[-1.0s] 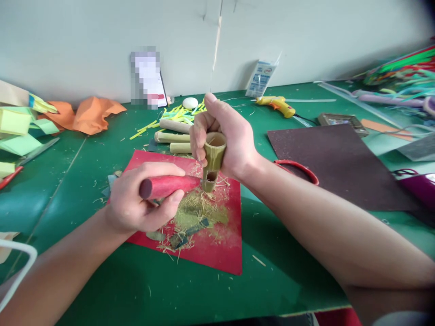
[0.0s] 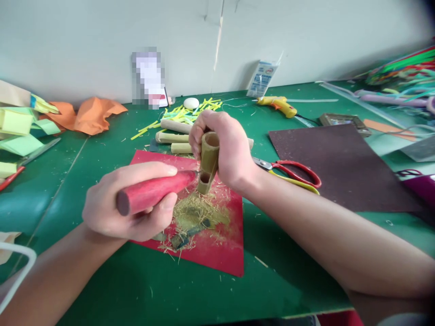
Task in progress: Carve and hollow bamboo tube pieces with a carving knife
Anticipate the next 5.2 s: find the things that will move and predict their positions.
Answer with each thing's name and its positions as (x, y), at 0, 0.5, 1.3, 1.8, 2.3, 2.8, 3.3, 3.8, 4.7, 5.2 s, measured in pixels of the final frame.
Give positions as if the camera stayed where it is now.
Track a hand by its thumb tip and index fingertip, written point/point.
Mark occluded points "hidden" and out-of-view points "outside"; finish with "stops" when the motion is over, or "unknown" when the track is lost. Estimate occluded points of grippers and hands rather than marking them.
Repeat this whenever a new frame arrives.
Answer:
red-handled carving knife: (160, 188) (168, 185) (159, 185) (168, 186) (159, 190) (159, 190) (166, 181) (165, 172) (157, 182) (163, 200)
left hand: (169, 191)/(172, 172) (181, 187)/(184, 174) (172, 186)/(174, 171) (178, 187)/(181, 173) (167, 190)/(169, 174) (171, 192)/(174, 177) (172, 182)/(174, 169) (175, 179)/(174, 165) (169, 195)/(175, 166) (186, 219)/(175, 188)
right hand: (202, 109)/(208, 140) (197, 118)/(209, 143) (196, 122)/(203, 146) (198, 123)/(204, 147) (198, 123)/(204, 149) (198, 122)/(203, 153) (199, 122)/(199, 155) (199, 125)/(200, 155) (208, 102)/(198, 154) (210, 96)/(201, 146)

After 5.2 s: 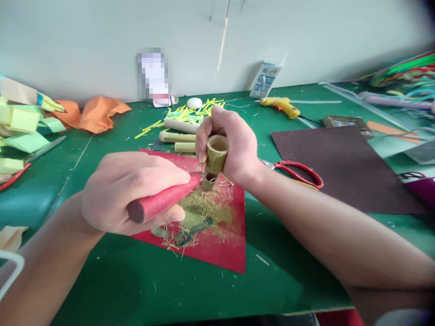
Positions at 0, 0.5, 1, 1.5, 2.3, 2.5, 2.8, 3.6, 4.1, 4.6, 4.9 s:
red-handled carving knife: (171, 196) (195, 198) (191, 198) (173, 206) (165, 178) (167, 187) (163, 188) (170, 191) (172, 167) (173, 190) (169, 172)
left hand: (194, 215)/(182, 185) (184, 234)/(202, 223) (190, 222)/(198, 219) (189, 195)/(194, 195) (181, 176)/(184, 175) (181, 180)/(185, 179) (174, 186)/(180, 171) (182, 183)/(189, 183) (182, 155)/(180, 165) (191, 186)/(195, 186) (177, 160)/(175, 171)
right hand: (217, 96)/(208, 145) (215, 103)/(212, 144) (217, 101)/(209, 145) (222, 87)/(209, 145) (212, 99)/(206, 151) (224, 95)/(209, 144) (225, 91)/(207, 146) (222, 96)/(207, 147) (223, 98)/(207, 147) (230, 93)/(207, 148) (231, 93)/(208, 149)

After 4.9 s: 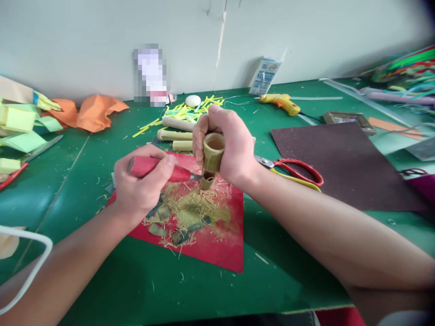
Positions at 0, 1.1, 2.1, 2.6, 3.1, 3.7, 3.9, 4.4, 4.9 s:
red-handled carving knife: (165, 170) (172, 179) (170, 188) (174, 190) (181, 192) (174, 196) (178, 199) (181, 202) (184, 197)
left hand: (173, 158)/(172, 169) (175, 187)/(186, 175) (178, 195)/(198, 178) (185, 200)/(197, 186) (192, 200)/(200, 184) (183, 205)/(197, 186) (189, 204)/(201, 190) (190, 206)/(202, 188) (194, 201)/(204, 182)
right hand: (227, 87)/(204, 146) (219, 90)/(205, 146) (204, 113)/(210, 157) (197, 128)/(207, 159) (199, 123)/(205, 157) (201, 123)/(207, 158) (203, 119)/(209, 153) (213, 118)/(218, 158) (212, 115)/(216, 153)

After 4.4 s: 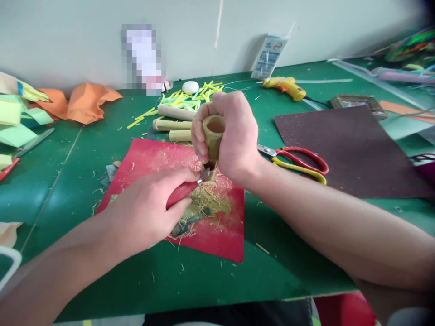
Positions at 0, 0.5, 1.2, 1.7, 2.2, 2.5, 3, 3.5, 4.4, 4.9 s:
red-handled carving knife: (178, 194) (181, 189) (181, 196) (186, 195) (169, 181) (169, 185) (170, 186) (178, 191) stops
left hand: (188, 197)/(200, 178) (192, 193)/(202, 173) (186, 197)/(204, 177) (194, 197)/(206, 176) (184, 184)/(195, 166) (182, 187)/(196, 170) (183, 189)/(196, 172) (187, 196)/(201, 177) (190, 190)/(202, 172) (191, 194)/(202, 174)
right hand: (210, 98)/(217, 144) (210, 94)/(214, 139) (206, 102)/(211, 140) (212, 95)/(208, 133) (206, 96)/(204, 137) (204, 97)/(204, 134) (197, 103)/(206, 132) (201, 89)/(204, 136) (210, 72)/(207, 132) (210, 69)/(206, 137)

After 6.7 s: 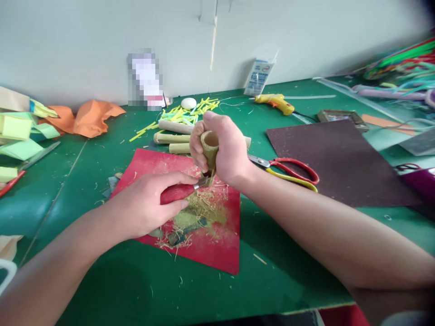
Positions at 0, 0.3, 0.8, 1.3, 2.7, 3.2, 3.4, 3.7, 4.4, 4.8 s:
right hand: (212, 97)/(205, 153) (209, 103)/(204, 152) (202, 113)/(207, 157) (199, 129)/(203, 151) (190, 108)/(200, 152) (196, 109)/(200, 152) stops

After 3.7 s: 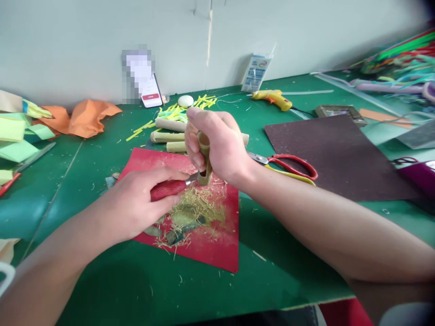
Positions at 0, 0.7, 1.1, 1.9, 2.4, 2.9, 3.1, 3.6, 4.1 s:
red-handled carving knife: (166, 189) (174, 195) (167, 188) (170, 191) (168, 190) (174, 191) (169, 189) (167, 185) (167, 183)
bamboo tube with side hole: (205, 158) (205, 159) (205, 158) (206, 157) (197, 165) (203, 158) stops
left hand: (181, 195)/(189, 178) (188, 200)/(195, 183) (184, 197)/(193, 179) (184, 196)/(194, 180) (185, 195)/(194, 180) (195, 193)/(198, 181) (188, 193)/(193, 179) (184, 190)/(194, 177) (189, 186)/(196, 176)
right hand: (189, 108)/(196, 149) (188, 105)/(199, 150) (190, 107)/(198, 151) (183, 110)/(197, 150) (162, 129)/(208, 166) (177, 105)/(195, 154) (176, 111)/(197, 156) (170, 118)/(202, 159) (164, 115)/(196, 159)

